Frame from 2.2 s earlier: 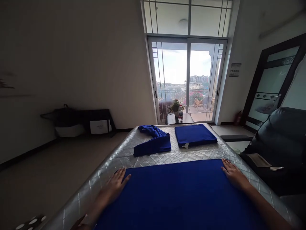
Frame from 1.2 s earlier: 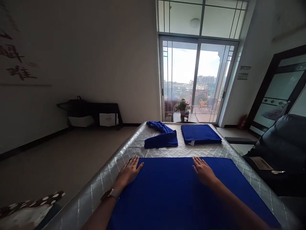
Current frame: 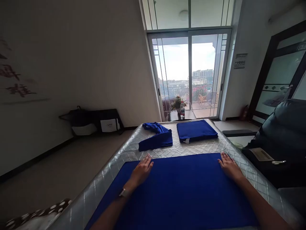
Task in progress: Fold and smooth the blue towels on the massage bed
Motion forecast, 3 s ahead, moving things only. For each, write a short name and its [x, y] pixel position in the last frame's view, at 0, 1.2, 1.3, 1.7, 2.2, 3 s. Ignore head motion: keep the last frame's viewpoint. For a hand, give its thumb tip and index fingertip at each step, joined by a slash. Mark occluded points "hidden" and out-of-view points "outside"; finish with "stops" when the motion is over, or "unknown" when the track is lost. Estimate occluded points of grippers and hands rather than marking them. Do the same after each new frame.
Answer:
left hand: [153, 164]/[152, 157] [138, 167]/[134, 160] [138, 167]/[134, 160] [137, 168]/[135, 161] [138, 166]/[134, 161] [179, 167]/[178, 158]
right hand: [220, 162]/[221, 155] [189, 162]/[189, 154] [174, 166]/[176, 157] [198, 164]/[199, 156] [221, 162]/[222, 155] [180, 166]/[181, 158]

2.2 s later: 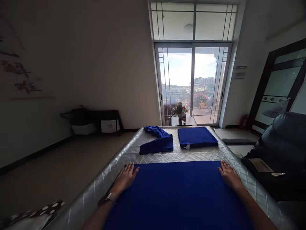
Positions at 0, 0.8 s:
left hand: [138, 169]/[134, 164] [180, 172]/[178, 164]
right hand: [220, 169]/[222, 162] [180, 172]/[182, 163]

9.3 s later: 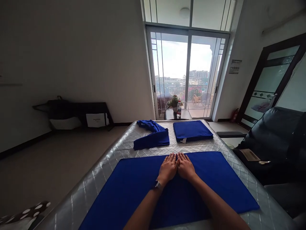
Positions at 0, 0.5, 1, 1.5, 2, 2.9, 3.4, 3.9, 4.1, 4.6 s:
left hand: [178, 163]/[177, 156] [135, 166]/[131, 159] [127, 167]/[123, 160] [176, 163]/[176, 157] [141, 164]/[138, 157] [179, 174]/[178, 164] [128, 192]/[130, 178] [136, 191]/[134, 176] [174, 195]/[173, 177] [117, 211]/[117, 192]
right hand: [178, 163]/[177, 155] [193, 160]/[194, 153] [216, 158]/[219, 153] [176, 165]/[174, 157] [208, 159]/[208, 154] [177, 173]/[176, 163] [215, 174]/[214, 165] [213, 177]/[212, 167] [182, 191]/[181, 176] [225, 193]/[224, 180]

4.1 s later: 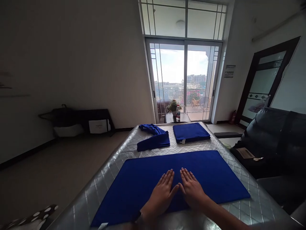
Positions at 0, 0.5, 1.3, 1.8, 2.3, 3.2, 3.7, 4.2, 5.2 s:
left hand: [174, 189]/[174, 173] [125, 204]/[124, 188] [181, 181]/[179, 169] [140, 183]/[137, 172] [136, 176]/[129, 170] [149, 163]/[144, 157] [135, 165]/[131, 159] [135, 165]/[131, 160] [241, 193]/[237, 193]
right hand: [181, 184]/[181, 172] [221, 186]/[220, 175] [179, 174]/[181, 165] [204, 171]/[205, 163] [208, 165]/[209, 158] [201, 158]/[201, 152] [212, 157]/[213, 151] [214, 151]/[212, 151] [216, 151]/[213, 151]

